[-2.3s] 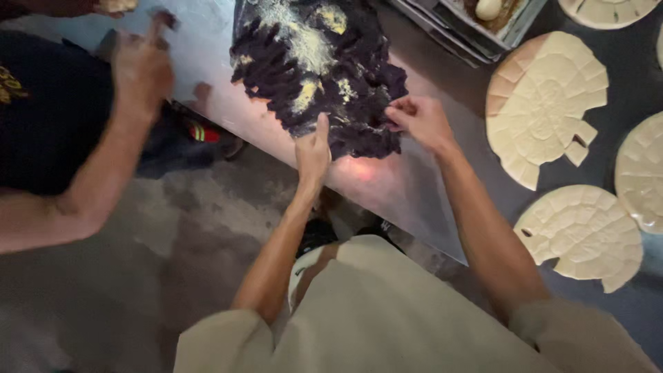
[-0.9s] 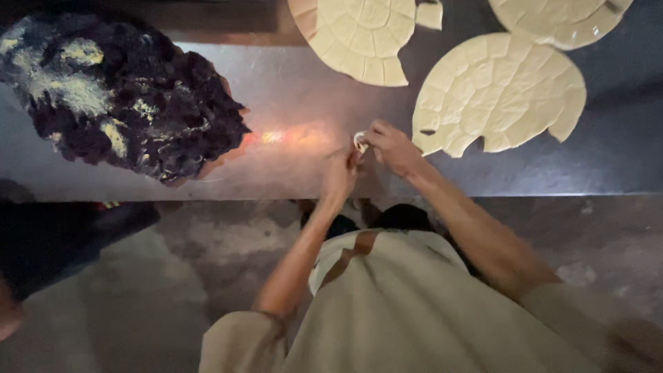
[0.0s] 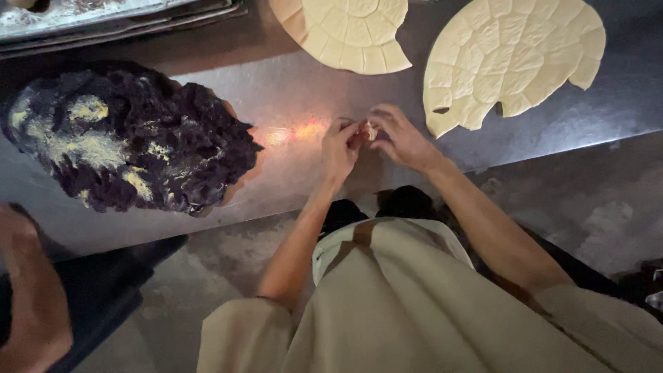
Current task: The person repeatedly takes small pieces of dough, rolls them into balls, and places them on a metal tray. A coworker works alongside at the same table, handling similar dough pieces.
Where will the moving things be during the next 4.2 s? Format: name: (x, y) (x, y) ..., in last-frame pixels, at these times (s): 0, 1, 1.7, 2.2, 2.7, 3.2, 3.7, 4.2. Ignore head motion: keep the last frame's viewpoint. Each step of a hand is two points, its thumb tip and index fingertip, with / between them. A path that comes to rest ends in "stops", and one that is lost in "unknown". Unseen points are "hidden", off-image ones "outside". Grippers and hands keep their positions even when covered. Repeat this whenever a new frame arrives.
small pale dough piece: (369, 131) (361, 130) (358, 129) (382, 123) (387, 126) (367, 127) (373, 135) hidden
left hand: (362, 135)/(364, 119) (350, 128)/(351, 110) (347, 124)/(368, 115) (378, 122)/(377, 99) (367, 121)/(382, 113) (351, 123)/(357, 110) (360, 125)/(366, 112) (338, 148)/(312, 120)
right hand: (376, 143)/(371, 119) (371, 127)/(366, 116) (373, 123)/(363, 117) (387, 116)/(380, 109) (386, 135)/(380, 114) (385, 122)/(370, 113) (402, 120)/(397, 102) (343, 120)/(334, 65)

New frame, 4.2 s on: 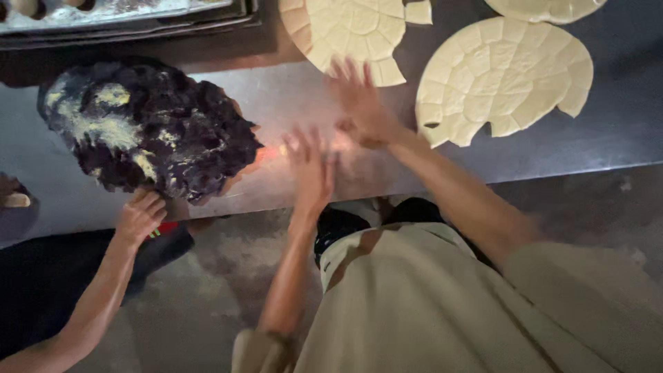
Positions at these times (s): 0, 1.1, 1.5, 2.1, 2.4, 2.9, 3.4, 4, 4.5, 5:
small pale dough piece: hidden (356, 139) (374, 141) hidden hidden hidden (358, 121) hidden hidden hidden
left hand: (334, 157)/(312, 129) (269, 202)/(254, 180) (267, 200)/(266, 186) (275, 196)/(276, 187) (283, 200)/(285, 188) (276, 191)/(279, 181) (267, 179)/(270, 167) (251, 202)/(252, 190) (196, 217)/(195, 206) (251, 173)/(255, 158)
right hand: (340, 130)/(334, 80) (333, 87)/(331, 46) (374, 142)/(374, 130) (361, 135)/(361, 123) (352, 133)/(353, 124) (345, 128)/(348, 115) (351, 64)/(355, 24) (342, 107)/(331, 97) outside (400, 27)/(413, 36)

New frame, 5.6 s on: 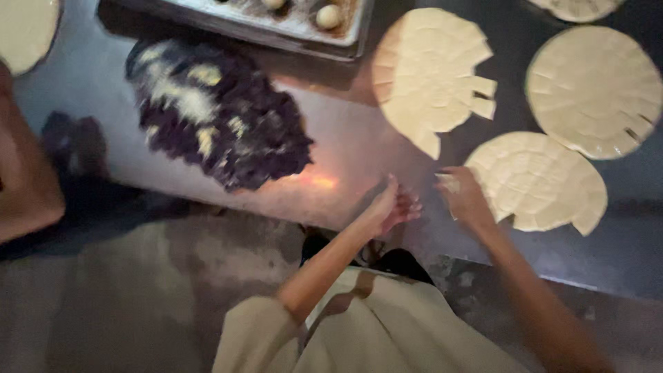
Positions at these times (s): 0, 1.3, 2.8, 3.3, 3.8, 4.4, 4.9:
small pale dough piece: (446, 181) (283, 213) (284, 127) (397, 160) (391, 192) (392, 202) (387, 195)
pinch of dark purple filling: hidden (287, 105) hidden (398, 166) hidden hidden hidden
left hand: (391, 175)/(409, 188) (265, 185)/(280, 201) (283, 139)/(289, 127) (393, 170)/(393, 147) (392, 196)/(397, 188) (382, 208)/(387, 197) (382, 202)/(389, 188)
right hand: (439, 190)/(444, 174) (285, 109)/(280, 98) (315, 179)/(301, 147) (402, 168)/(398, 153) (403, 204)/(395, 187) (396, 212)/(394, 204) (392, 203)/(389, 189)

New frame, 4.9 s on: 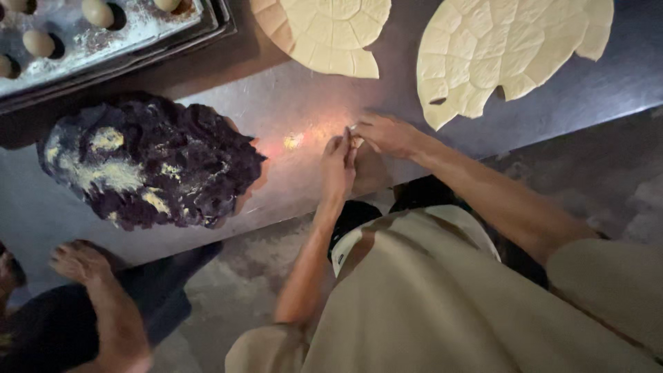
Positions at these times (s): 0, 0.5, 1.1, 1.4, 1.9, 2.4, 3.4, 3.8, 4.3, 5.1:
small pale dough piece: (355, 136) (359, 131) (357, 136) (372, 122) (364, 123) (358, 127) hidden hidden (357, 116) (334, 93)
left hand: (355, 146)/(352, 129) (348, 142)/(344, 120) (354, 141)/(352, 120) (369, 126)/(368, 107) (357, 127)/(358, 107) (356, 133)/(351, 115) (255, 210)/(233, 193) (251, 196)/(248, 180) (318, 154)/(329, 142) (324, 98)/(329, 71)
right hand: (364, 140)/(353, 128) (365, 144)/(357, 134) (367, 138)/(360, 129) (386, 119)/(379, 113) (377, 123)/(368, 111) (390, 123)/(388, 103) (355, 123)/(352, 112) (359, 110)/(362, 99) (354, 118)/(356, 105) (377, 88)/(362, 73)

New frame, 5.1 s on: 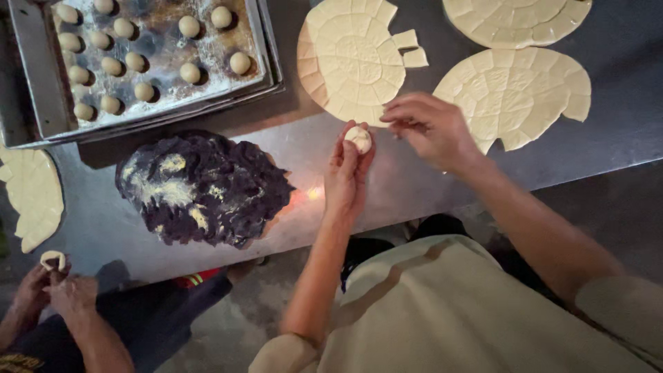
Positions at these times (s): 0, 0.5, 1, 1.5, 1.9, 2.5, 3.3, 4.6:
small pale dough piece: (358, 139) (334, 146) (336, 146) (272, 170) outside (226, 47) hidden hidden
small pale dough piece: hidden hidden hidden hidden hidden (388, 114) (326, 194) (271, 250)
left hand: (350, 140)/(356, 122) (323, 149)/(333, 129) (332, 153)/(333, 137) (274, 185)/(258, 161) (233, 226)/(233, 208) (300, 199)/(305, 185) (316, 189)/(320, 179) (251, 242)/(270, 240)
right hand: (392, 131)/(381, 120) (353, 142)/(348, 132) (354, 138)/(351, 121) (277, 169)/(261, 153) (248, 41)/(223, 30) (382, 110)/(394, 108) (333, 175)/(325, 161) (241, 156)/(235, 146)

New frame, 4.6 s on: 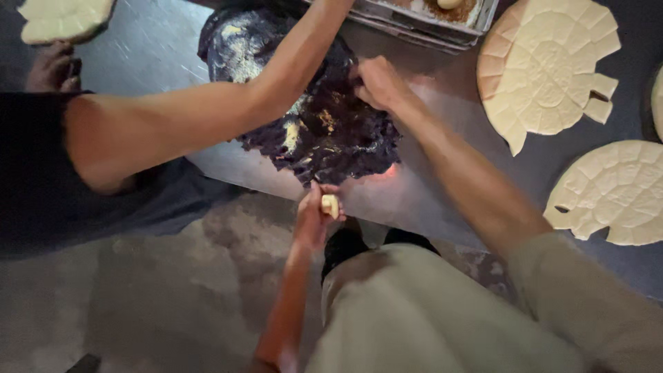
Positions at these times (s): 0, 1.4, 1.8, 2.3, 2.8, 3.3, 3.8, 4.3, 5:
small pale dough piece: (329, 205) (424, 153) (492, 193) (479, 195) (487, 198) (480, 190) (483, 193) (481, 191) (473, 184)
pinch of dark purple filling: (355, 79) (434, 159) (498, 194) hidden hidden hidden hidden hidden hidden
left hand: (314, 186)/(331, 194) (421, 164)/(422, 144) (481, 190)/(485, 171) (471, 199)/(470, 192) (476, 200)/(481, 190) (472, 198)/(481, 185) (472, 195)/(482, 182) (479, 191)/(486, 184) (463, 190)/(465, 155)
right hand: (355, 91)/(352, 77) (441, 164)/(438, 142) (505, 204)/(513, 193) (488, 198)/(494, 187) (493, 207)/(496, 197) (487, 191)/(484, 183) (485, 197)/(484, 186) (479, 200)/(479, 185) (475, 186)/(476, 179)

